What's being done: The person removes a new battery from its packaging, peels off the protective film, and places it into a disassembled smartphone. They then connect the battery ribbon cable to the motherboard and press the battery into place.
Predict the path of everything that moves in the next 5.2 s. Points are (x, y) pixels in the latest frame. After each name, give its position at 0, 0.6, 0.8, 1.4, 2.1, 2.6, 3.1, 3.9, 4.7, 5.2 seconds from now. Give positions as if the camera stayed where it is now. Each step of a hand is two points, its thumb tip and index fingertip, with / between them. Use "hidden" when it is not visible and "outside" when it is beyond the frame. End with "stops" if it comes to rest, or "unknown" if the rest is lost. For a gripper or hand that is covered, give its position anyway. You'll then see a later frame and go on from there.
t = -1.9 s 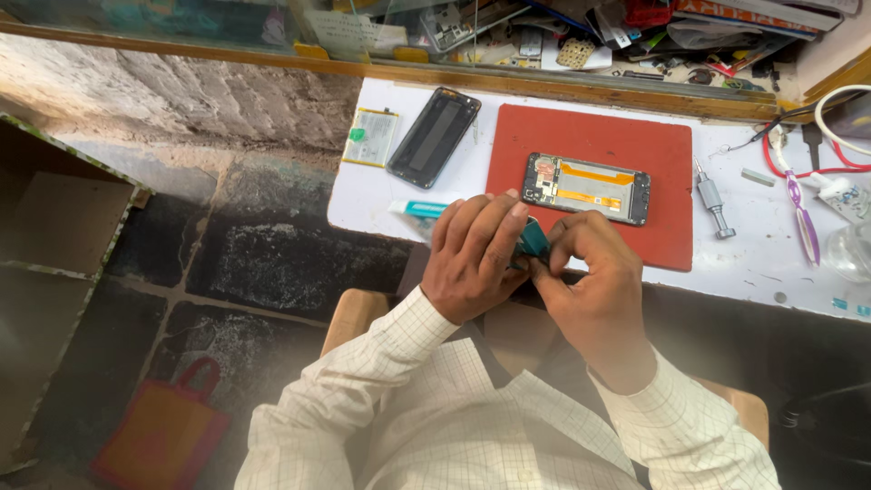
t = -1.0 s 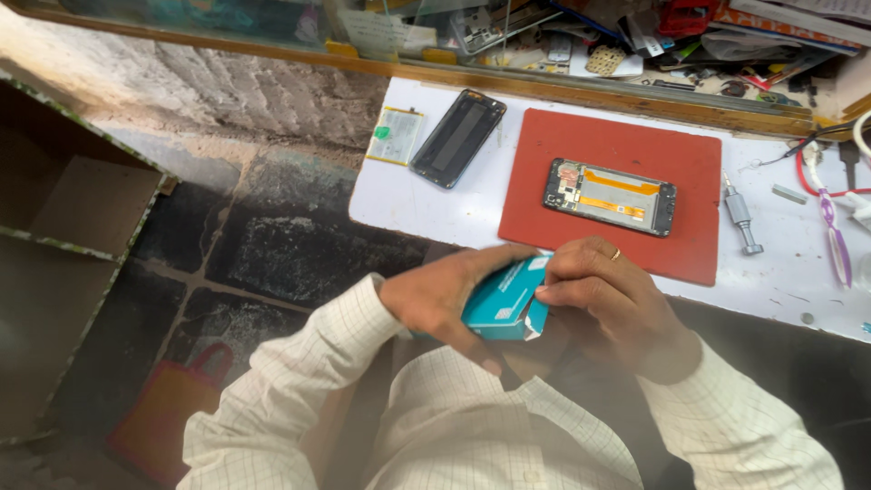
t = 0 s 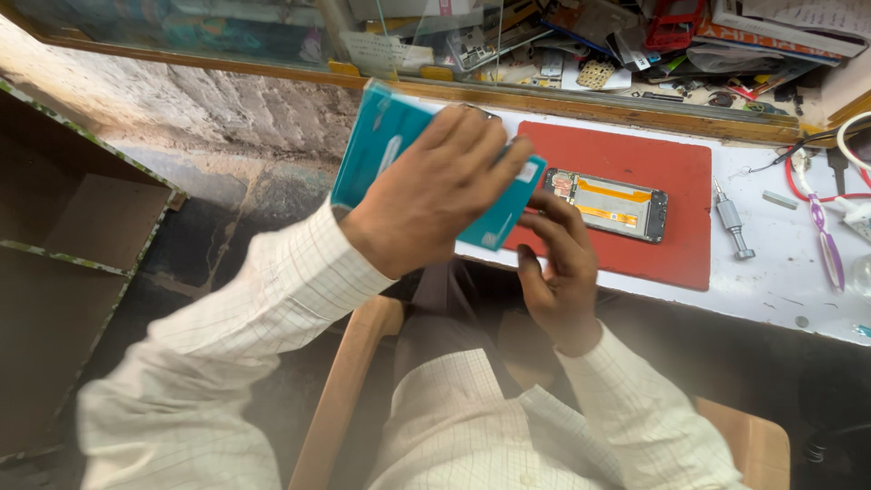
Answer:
teal battery box: (435, 170) (523, 84) (512, 95) (480, 247) (616, 243) (841, 211) (781, 224) stops
new white phone battery: hidden hidden hidden (596, 170) outside outside (865, 228) (821, 196) (775, 198) (731, 207)
old silver phone battery: (395, 148) (395, 148) (395, 148) (395, 148) (395, 148) (395, 148) (400, 140) (404, 141) (398, 113) (394, 131)
clear plastic tray: hidden hidden (584, 162) (580, 148) (789, 273) outside (771, 265) hidden (737, 242) (726, 241)
clear plastic battery sleeve: hidden hidden hidden (597, 166) outside outside (867, 228) (820, 196) (774, 198) (726, 208)
left hand: (472, 196)/(523, 134) (531, 135)/(598, 76) (512, 126)/(583, 68) (506, 247)/(523, 257) (586, 211)/(595, 202) (808, 179)/(747, 143) (430, 141)/(388, 125) (419, 157)/(379, 151) (394, 125)/(390, 119) (388, 142)/(386, 134)
right hand: (523, 257)/(518, 227) (572, 175)/(559, 168) (586, 179)/(583, 186) (588, 198)/(627, 147) unknown

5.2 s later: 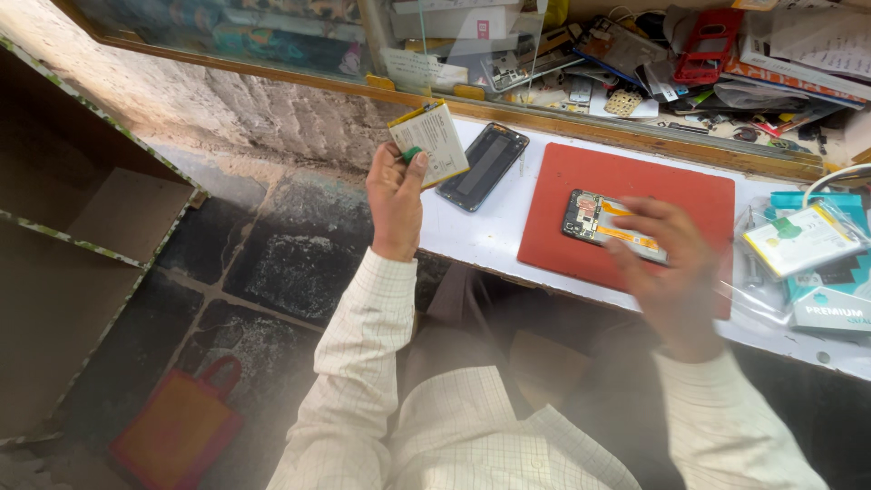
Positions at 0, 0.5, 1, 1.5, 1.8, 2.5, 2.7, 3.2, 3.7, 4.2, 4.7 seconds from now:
new white phone battery: (803, 238) (803, 238) (803, 238) (803, 238) (803, 238) (803, 238) (797, 233) (814, 229) (805, 214) (736, 228) (723, 199)
old silver phone battery: (429, 144) (394, 149) (338, 136) (334, 139) (359, 141) (422, 164) stops
clear plastic battery sleeve: (806, 238) (806, 238) (806, 238) (806, 238) (806, 238) (806, 238) (802, 231) (815, 227) (792, 212) (697, 231) (678, 211)
left hand: (421, 154)/(419, 146) (388, 161)/(386, 151) (330, 141)/(317, 131) (330, 167)/(298, 143) (347, 162)/(345, 151) (413, 166)/(400, 164) (418, 170)/(399, 160) (515, 220)/(501, 199) (634, 261)/(627, 230) (622, 234)/(625, 224) (621, 192)/(620, 177)
right hand: (612, 245)/(619, 222) (406, 161)/(408, 146) (364, 146)/(370, 128) (353, 154)/(365, 144) (364, 162)/(380, 159) (721, 247)/(734, 234) (774, 273)/(812, 261) (761, 257)/(840, 229) (786, 238)/(833, 203) (736, 236)/(753, 205) (688, 228)/(680, 217)

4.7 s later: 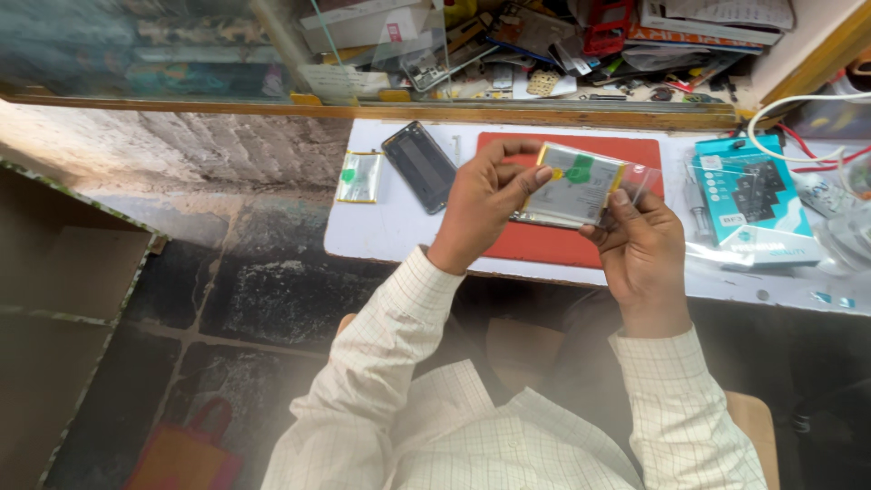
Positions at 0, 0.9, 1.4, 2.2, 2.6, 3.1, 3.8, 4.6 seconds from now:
new white phone battery: (573, 185) (484, 231) (702, 246) (806, 185) (765, 186) (756, 178) hidden hidden
old silver phone battery: (359, 177) (359, 177) (359, 177) (359, 177) (359, 177) (358, 173) (302, 167) (237, 169)
clear plastic battery sleeve: (588, 186) (521, 204) (722, 127) (723, 179) stops
left hand: (543, 173)/(543, 156) (504, 177)/(498, 175) (679, 86)/(681, 67) (685, 195)/(692, 178) (421, 213)/(394, 193) (377, 187)/(331, 176) (302, 185)/(294, 187) (234, 163)/(232, 169)
right hand: (619, 195)/(609, 186) (559, 230)/(554, 214) (687, 271)/(685, 245) (793, 200)/(815, 197) (788, 199)/(821, 197) (762, 201)/(773, 204) (339, 181)/(342, 159) (257, 165)/(255, 154)

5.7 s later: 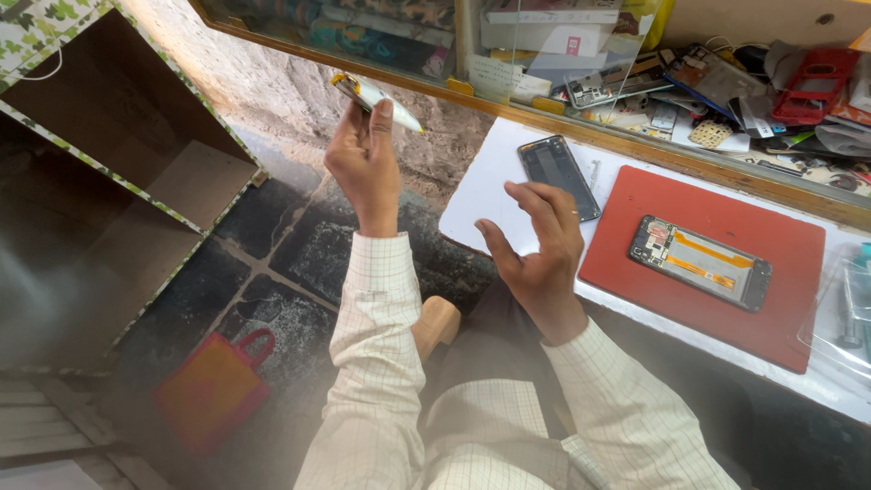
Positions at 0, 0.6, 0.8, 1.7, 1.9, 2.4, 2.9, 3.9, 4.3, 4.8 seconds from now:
new white phone battery: hidden hidden hidden hidden hidden outside outside outside (704, 239) (728, 258)
old silver phone battery: (378, 103) (240, 72) (238, 73) (369, 118) (421, 140) (501, 193) (486, 175) (523, 177) stops
left hand: (386, 103)/(384, 99) (219, 71)/(251, 69) (209, 73)/(247, 71) (358, 98)/(352, 95) (418, 124)/(412, 116) (492, 180)/(497, 179) (480, 155)/(477, 166) (563, 248)/(561, 224) (656, 245)/(651, 228) (671, 264)/(655, 240)
right hand: (479, 221)/(508, 187) (490, 320)/(522, 276) (489, 338)/(522, 289) (491, 346)/(518, 293) (509, 292)/(525, 257) (515, 194)/(512, 182) (611, 241)/(616, 220) (818, 310)/outside (712, 281)/(811, 213) (709, 278)/(715, 261)

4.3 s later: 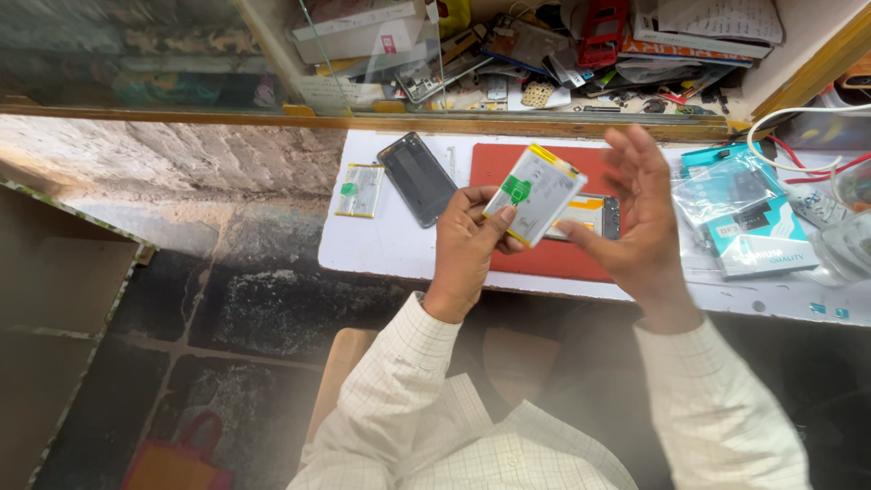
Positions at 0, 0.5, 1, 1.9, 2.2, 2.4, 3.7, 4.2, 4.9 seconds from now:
new white phone battery: (535, 195) (559, 207) (573, 199) (551, 230) (550, 223) (544, 231) stops
left hand: (510, 209)/(506, 192) (529, 221)/(510, 203) (540, 207)/(551, 195) (544, 199)/(554, 187) (544, 203)/(554, 191) (544, 205)/(554, 192) (546, 196)/(555, 205) (539, 190)/(547, 197) (542, 191)/(548, 200)
right hand: (561, 228)/(611, 142) (565, 223)/(565, 205) (581, 223)/(577, 200) (569, 229)/(564, 209) (569, 219)/(582, 196) (556, 205)/(559, 190) (556, 198)/(569, 190) (546, 215)/(569, 205) (548, 199)/(571, 192)

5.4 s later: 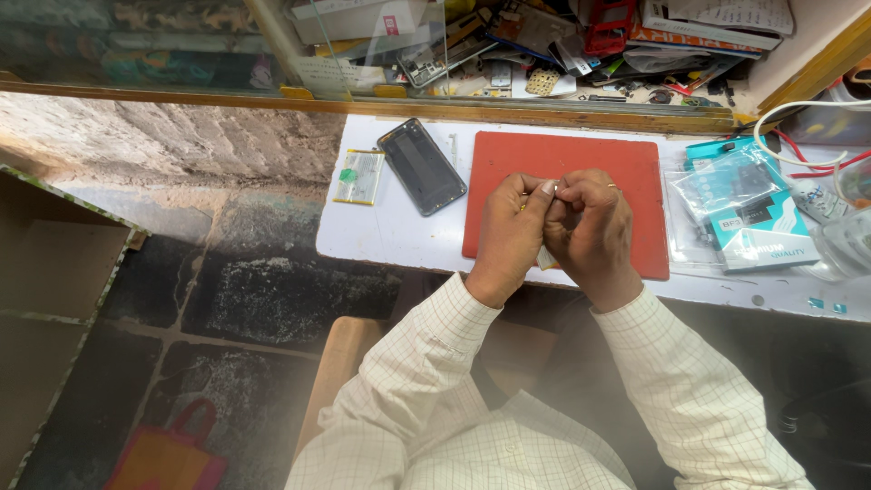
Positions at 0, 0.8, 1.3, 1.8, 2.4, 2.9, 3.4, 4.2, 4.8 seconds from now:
new white phone battery: (547, 231) (552, 219) (555, 220) (567, 206) (572, 218) (575, 221) (621, 206) (570, 202) (567, 203)
left hand: (548, 183)/(556, 192) (537, 175)/(548, 183) (542, 177)/(552, 186) (538, 171)/(553, 172) (552, 182)/(550, 184) (551, 186)/(541, 179) (514, 236)/(512, 165) (516, 230)/(515, 167) (517, 230)/(522, 166)
right hand: (554, 191)/(574, 187) (574, 210)/(603, 175) (563, 206)/(600, 173) (552, 224)/(595, 177) (554, 243)/(584, 190) (556, 250)/(582, 197) (615, 243)/(618, 188) (573, 240)/(561, 197) (569, 231)/(559, 195)

